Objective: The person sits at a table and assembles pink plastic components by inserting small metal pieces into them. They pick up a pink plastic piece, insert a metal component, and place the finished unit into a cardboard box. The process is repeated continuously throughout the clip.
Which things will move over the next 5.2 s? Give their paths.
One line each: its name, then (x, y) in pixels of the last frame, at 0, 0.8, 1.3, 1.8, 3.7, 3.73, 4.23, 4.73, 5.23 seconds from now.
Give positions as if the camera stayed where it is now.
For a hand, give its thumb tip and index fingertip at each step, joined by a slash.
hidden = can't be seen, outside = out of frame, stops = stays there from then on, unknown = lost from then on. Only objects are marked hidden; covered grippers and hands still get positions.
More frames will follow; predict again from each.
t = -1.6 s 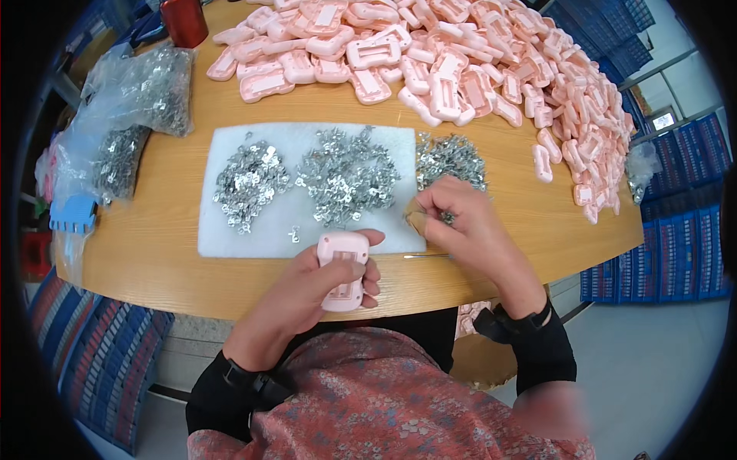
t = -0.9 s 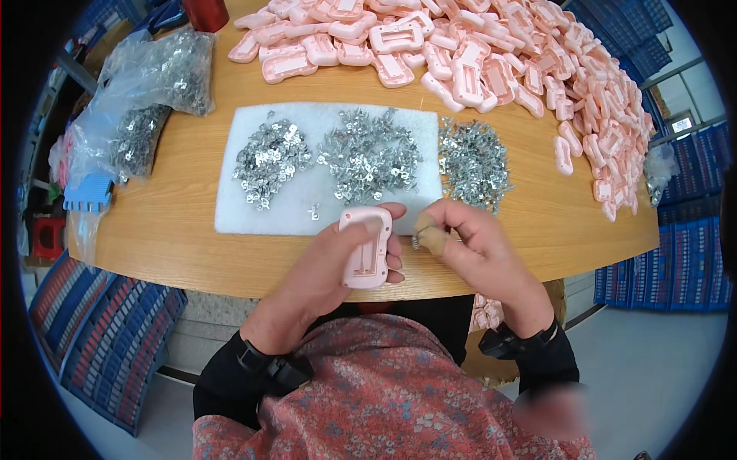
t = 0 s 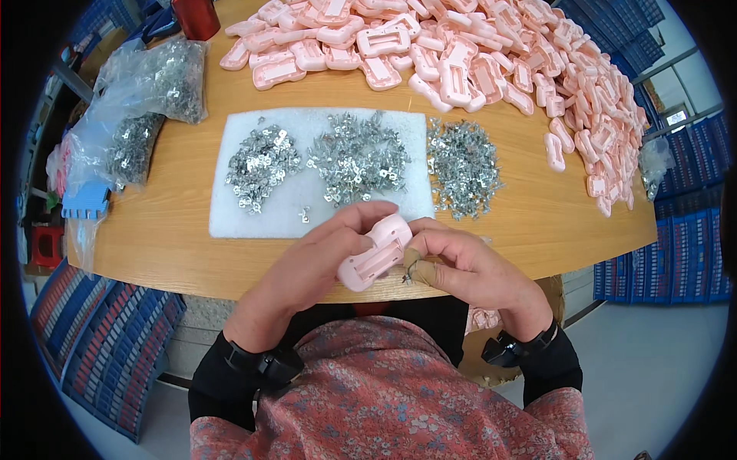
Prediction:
pink plastic casing: (374, 253) (373, 258) (376, 260) (380, 262) (339, 272) (339, 277) (291, 288) (254, 263) (260, 256)
small metal contact: (409, 273) (398, 239) (386, 236) hidden hidden hidden hidden hidden hidden
left hand: (369, 234)/(391, 207) (367, 223)/(393, 217) (368, 219)/(399, 218) (374, 228)/(398, 222) (346, 247)/(377, 257) (348, 249)/(374, 261) (277, 268)/(298, 237) (243, 251)/(272, 228) (258, 244)/(286, 214)
right hand: (414, 276)/(406, 273) (410, 243)/(410, 231) (404, 244)/(403, 227) (410, 245)/(407, 228) (382, 255)/(375, 228) (384, 256)/(378, 232) (370, 203)/(365, 191) (339, 174)/(331, 158) (316, 176)/(312, 166)

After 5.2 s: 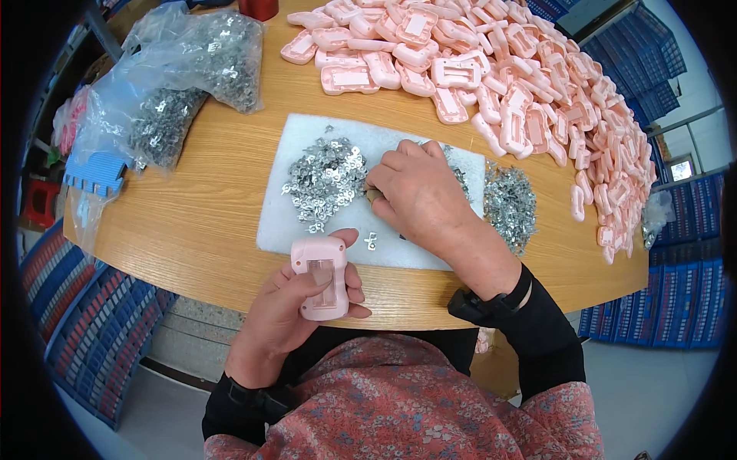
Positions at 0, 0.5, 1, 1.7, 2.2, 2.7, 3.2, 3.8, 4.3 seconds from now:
pink plastic casing: (320, 278) (322, 268) (366, 272) (377, 277) (383, 281) (381, 284) (394, 295) (402, 300) (364, 294)
small metal contact: hidden (375, 198) (389, 248) (384, 257) (387, 258) (387, 262) (401, 271) hidden hidden
left hand: (326, 268)/(348, 236) (326, 253)/(350, 228) (341, 233)/(389, 228) (357, 234)/(403, 239) (360, 237)/(406, 254) (361, 239)/(406, 256) (383, 247)/(412, 240) (406, 288)/(405, 252) (390, 271)/(403, 270)
right hand: (381, 199)/(379, 189) (397, 203)/(396, 194) (414, 263)/(415, 248) (420, 284)/(407, 264) (436, 273)/(418, 261) (434, 277)/(412, 264) (427, 263)/(410, 252) (422, 268)/(411, 261) (412, 281)/(405, 251)

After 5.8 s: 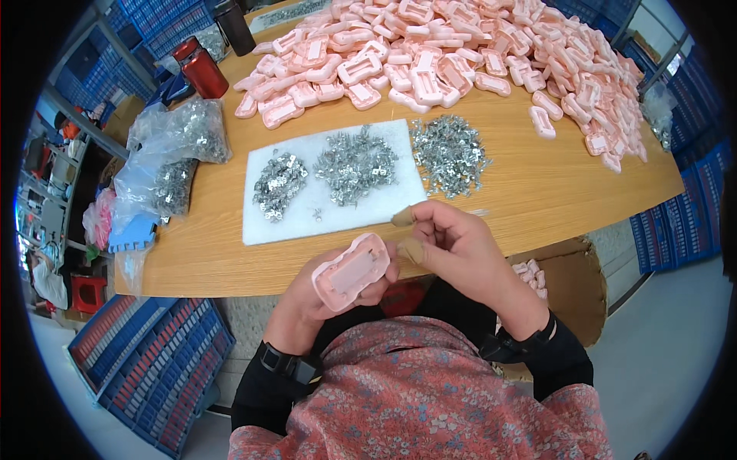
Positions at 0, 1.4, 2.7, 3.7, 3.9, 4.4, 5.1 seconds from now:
pink plastic casing: (351, 271) (423, 212) (435, 216) (438, 227) (439, 226) (438, 227) (444, 232)
small metal contact: hidden (491, 169) (451, 195) (437, 243) (436, 242) (436, 244) (442, 252)
left hand: (354, 240)/(389, 247) (433, 201)/(442, 191) (424, 179)/(454, 186) (432, 189)/(455, 195) (433, 190)/(457, 196) (429, 191)/(452, 195) (431, 203)/(442, 195)
right hand: (400, 253)/(400, 233) (501, 173)/(501, 165) (464, 207)/(463, 192) (466, 217)/(464, 197) (466, 218)/(468, 201) (463, 231)/(459, 209) (460, 209)/(451, 202)

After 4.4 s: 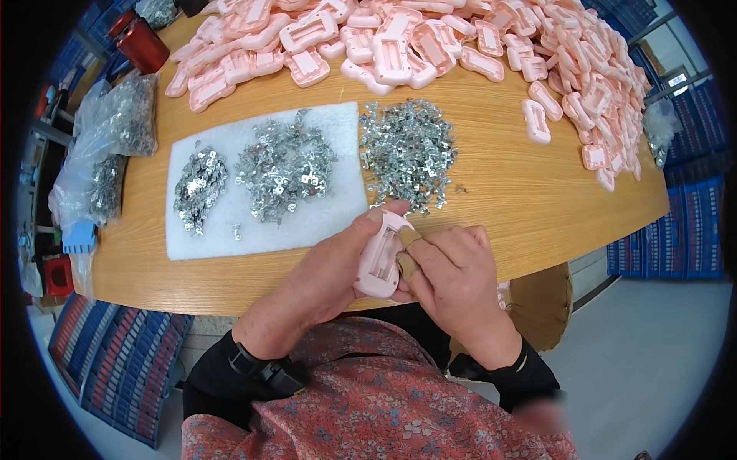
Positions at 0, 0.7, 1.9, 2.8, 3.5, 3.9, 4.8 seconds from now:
pink plastic casing: (382, 254) (387, 268) (309, 251) (301, 229) (366, 258) (480, 303) hidden
pink plastic casing: (391, 60) (391, 60) (391, 60) (391, 60) (391, 60) (391, 60) (401, 37)
small metal contact: (378, 276) (382, 292) hidden hidden hidden hidden hidden
left hand: (374, 210)/(407, 210) (373, 232)/(392, 213) (316, 221)/(356, 226) (303, 199)/(346, 192) (346, 233)/(364, 206) (481, 291)/(490, 256) (418, 67)/(385, 34)
right hand: (413, 266)/(410, 242) (410, 245)/(402, 228) (364, 247)/(369, 219) (331, 300)/(310, 268) (391, 286)/(392, 235) (491, 300)/(501, 261) (537, 295)/(546, 281)

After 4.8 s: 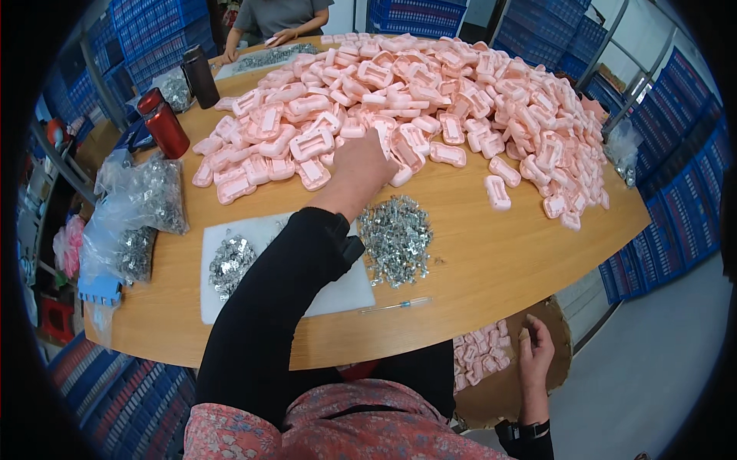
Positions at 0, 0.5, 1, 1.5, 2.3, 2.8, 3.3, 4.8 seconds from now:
pink plastic casing: (380, 143) (303, 175) (252, 320) (265, 317) (281, 321) (259, 300) (293, 326) (305, 323)
small metal contact: hidden hidden hidden (351, 273) (316, 306) (314, 335) (336, 343) hidden
left hand: (395, 166)/(368, 141) (315, 173)/(312, 174) (274, 334)/(282, 297) (264, 288)/(306, 282) (286, 294)/(324, 289) (246, 277)/(287, 257) (324, 326)/(340, 298) (314, 306)/(337, 295)
right hand: (523, 333)/(529, 320) (488, 314)/(489, 301) (362, 284)/(359, 275) (359, 278)/(358, 275) (324, 310)/(323, 303) (317, 332)/(311, 331) (346, 340)/(340, 336) (346, 317)/(340, 293)

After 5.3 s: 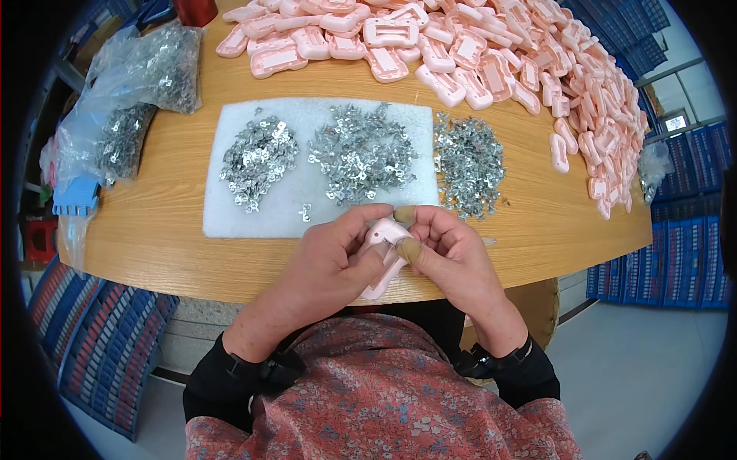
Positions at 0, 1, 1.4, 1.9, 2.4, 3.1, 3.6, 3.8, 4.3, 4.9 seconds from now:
pink plastic casing: (383, 256) (341, 257) (341, 266) (308, 292) (258, 278) (263, 267) (264, 257) (265, 258) (254, 234) (258, 225)
small metal contact: hidden hidden hidden hidden hidden hidden (297, 183) (300, 185) (288, 210) (292, 219)
left hand: (378, 244)/(389, 219) (354, 228)/(391, 237) (354, 236)/(378, 249) (306, 284)/(326, 254) (254, 278)/(274, 241) (240, 241)/(288, 225) (237, 223)/(288, 213) (238, 224)/(288, 214) (259, 223)/(277, 189) (277, 225)/(276, 182)
right hand: (402, 244)/(399, 220) (391, 254)/(390, 218) (394, 243)/(391, 231) (355, 211)/(344, 193) (311, 187)/(297, 175) (314, 178)/(310, 169) (316, 175)/(310, 166) (323, 189)/(318, 180) (292, 205)/(286, 201) (297, 217)/(296, 212)

